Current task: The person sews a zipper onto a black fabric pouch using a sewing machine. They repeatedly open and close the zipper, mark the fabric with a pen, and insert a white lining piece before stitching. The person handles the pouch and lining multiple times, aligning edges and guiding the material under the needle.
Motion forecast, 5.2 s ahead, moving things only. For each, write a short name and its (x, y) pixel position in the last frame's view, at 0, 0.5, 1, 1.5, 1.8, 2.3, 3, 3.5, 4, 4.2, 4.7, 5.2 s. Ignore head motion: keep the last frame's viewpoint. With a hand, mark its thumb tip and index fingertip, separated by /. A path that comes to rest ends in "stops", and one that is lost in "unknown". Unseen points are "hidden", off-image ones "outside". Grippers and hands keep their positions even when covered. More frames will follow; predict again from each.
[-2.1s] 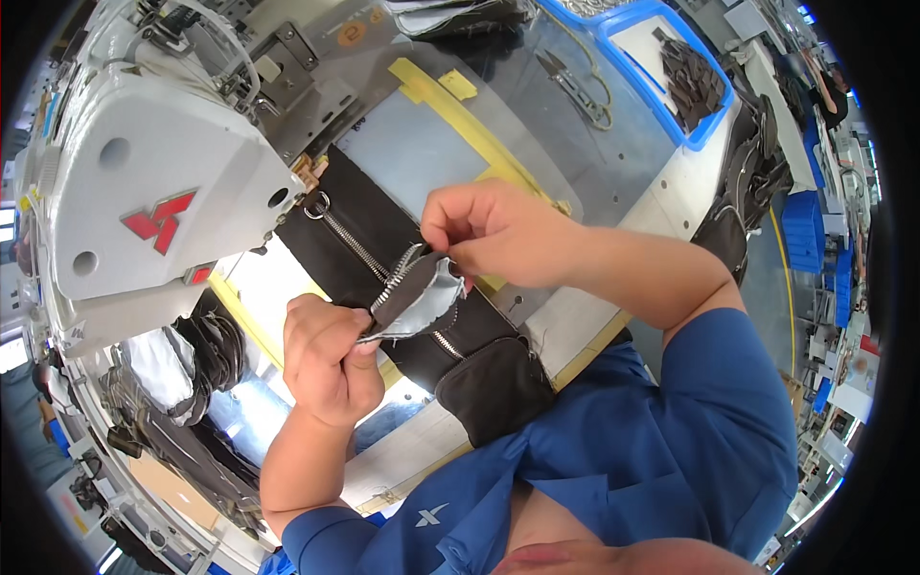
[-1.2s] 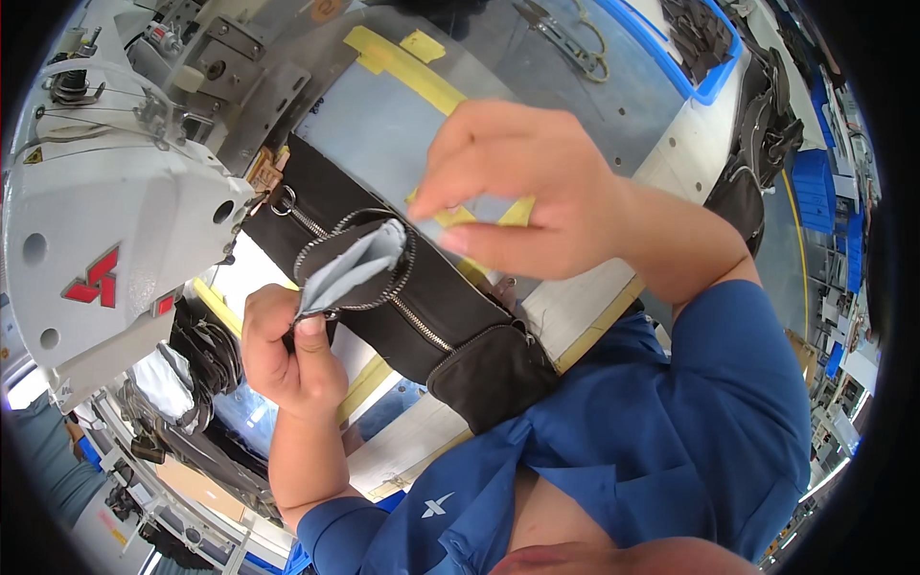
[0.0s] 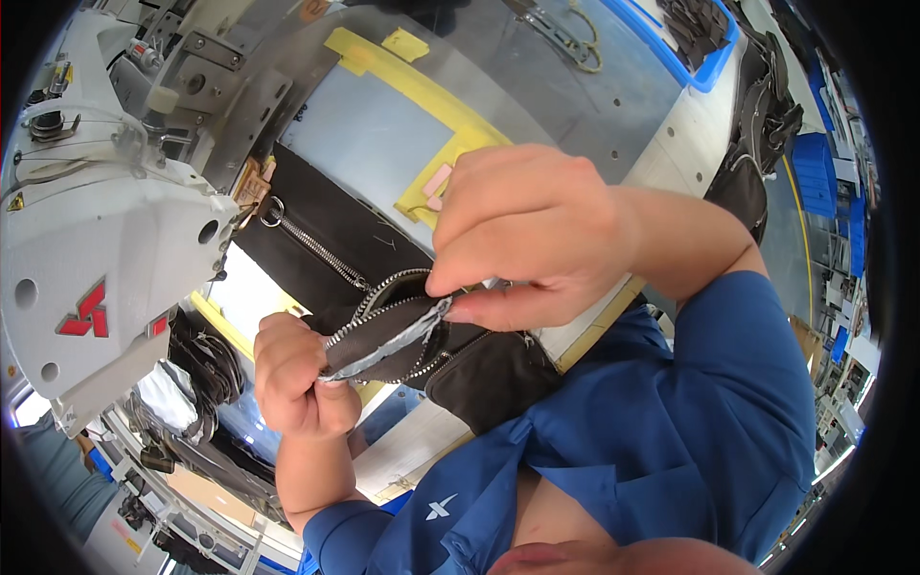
black zippered pouch with white lining: (385, 333) (364, 269) (366, 262) (373, 259) (373, 259) (375, 258) (371, 270) (377, 275) stops
blue pen: (647, 14) (647, 14) outside outside outside outside (497, 166) (507, 220) (508, 216) (501, 218) stops
left hand: (345, 364)/(325, 355) (326, 320)/(316, 313) (332, 309)/(319, 304) (339, 304)/(323, 304) (337, 303)/(324, 306) (343, 301)/(327, 299) (334, 317)/(322, 311) (338, 326)/(323, 321) (336, 327)/(323, 321) stops
right hand: (457, 299)/(445, 280) outside outside outside outside outside (436, 199)/(439, 188) (435, 245)/(437, 221) (429, 240)/(442, 222) (422, 240)/(438, 223) (426, 238)/(431, 218) (427, 236)/(431, 217)

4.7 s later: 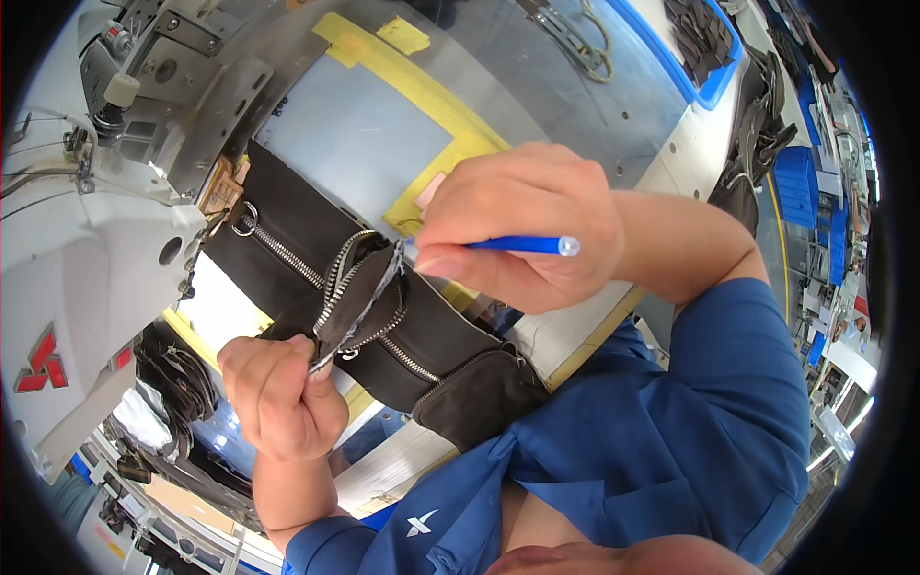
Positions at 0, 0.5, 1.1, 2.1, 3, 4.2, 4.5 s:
black zippered pouch with white lining: (359, 296) (356, 300) (348, 301) (348, 301) (334, 275) (338, 274) (344, 275)
blue pen: (500, 244) (500, 236) (513, 252) (510, 214) (652, 10) outside outside
left hand: (314, 353)/(300, 349) (311, 354)/(298, 348) (310, 358)/(293, 349) (306, 358)/(293, 348) (298, 328)/(286, 321) (301, 328)/(290, 322) (308, 327)/(295, 322)
right hand: (423, 262)/(429, 241) (424, 260)/(430, 239) (427, 286)/(439, 258) (423, 240)/(436, 218) (654, 16)/(646, 7) outside outside

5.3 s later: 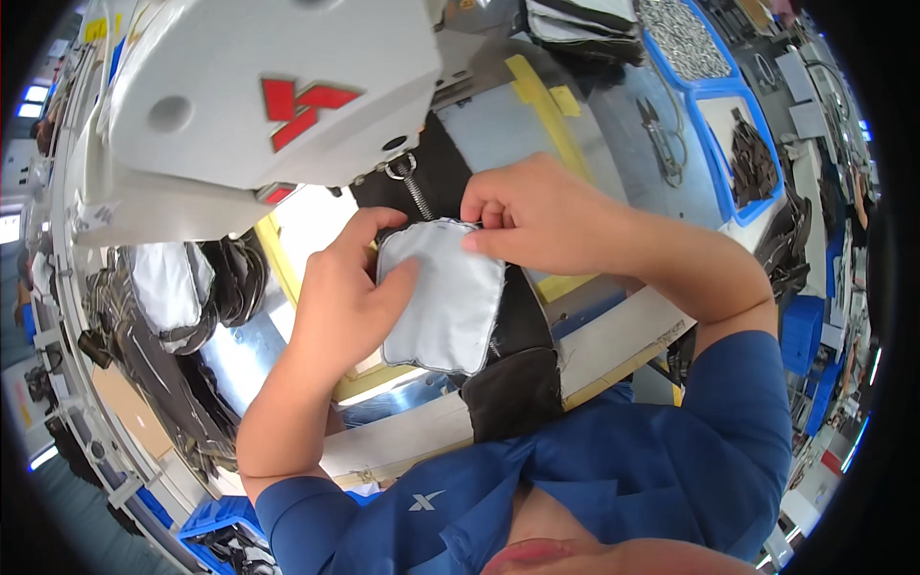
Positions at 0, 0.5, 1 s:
black zippered pouch with white lining: (441, 298) (448, 272) (440, 243)
left hand: (404, 266)/(391, 223) (387, 218)/(380, 220) (370, 192)/(357, 185)
right hand: (474, 244)/(481, 225) (434, 190)/(438, 180) (417, 154)/(435, 149)

